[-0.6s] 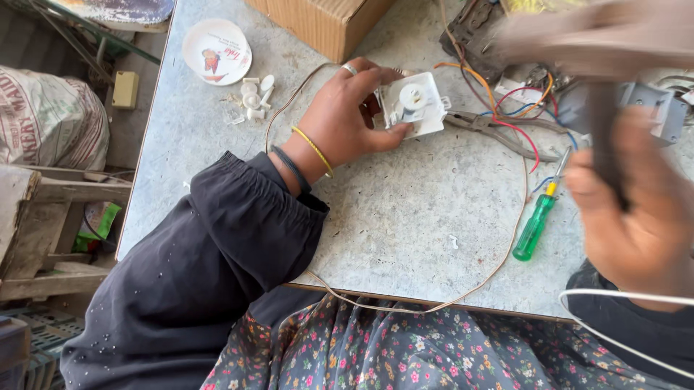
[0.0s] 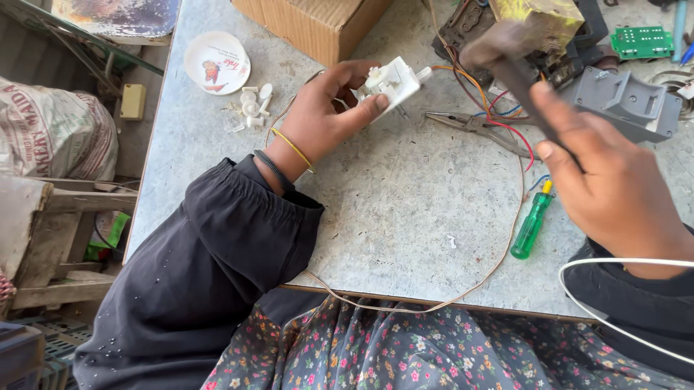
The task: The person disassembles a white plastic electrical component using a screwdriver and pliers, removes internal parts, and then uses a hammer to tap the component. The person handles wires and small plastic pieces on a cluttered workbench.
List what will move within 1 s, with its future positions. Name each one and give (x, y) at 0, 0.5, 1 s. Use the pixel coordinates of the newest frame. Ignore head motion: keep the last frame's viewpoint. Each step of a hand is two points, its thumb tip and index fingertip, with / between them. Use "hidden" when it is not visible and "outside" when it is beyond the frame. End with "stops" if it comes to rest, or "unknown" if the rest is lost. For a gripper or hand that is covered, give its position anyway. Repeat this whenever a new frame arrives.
white plastic electrical component: (390, 87) (383, 108) (371, 107)
dark metal hammer: (526, 87) (461, 120) (504, 155)
left hand: (387, 106)/(376, 69) (377, 96)/(362, 62) (314, 75)/(311, 59)
right hand: (542, 153)/(541, 95) (514, 158)/(489, 130) (584, 142)/(573, 120)

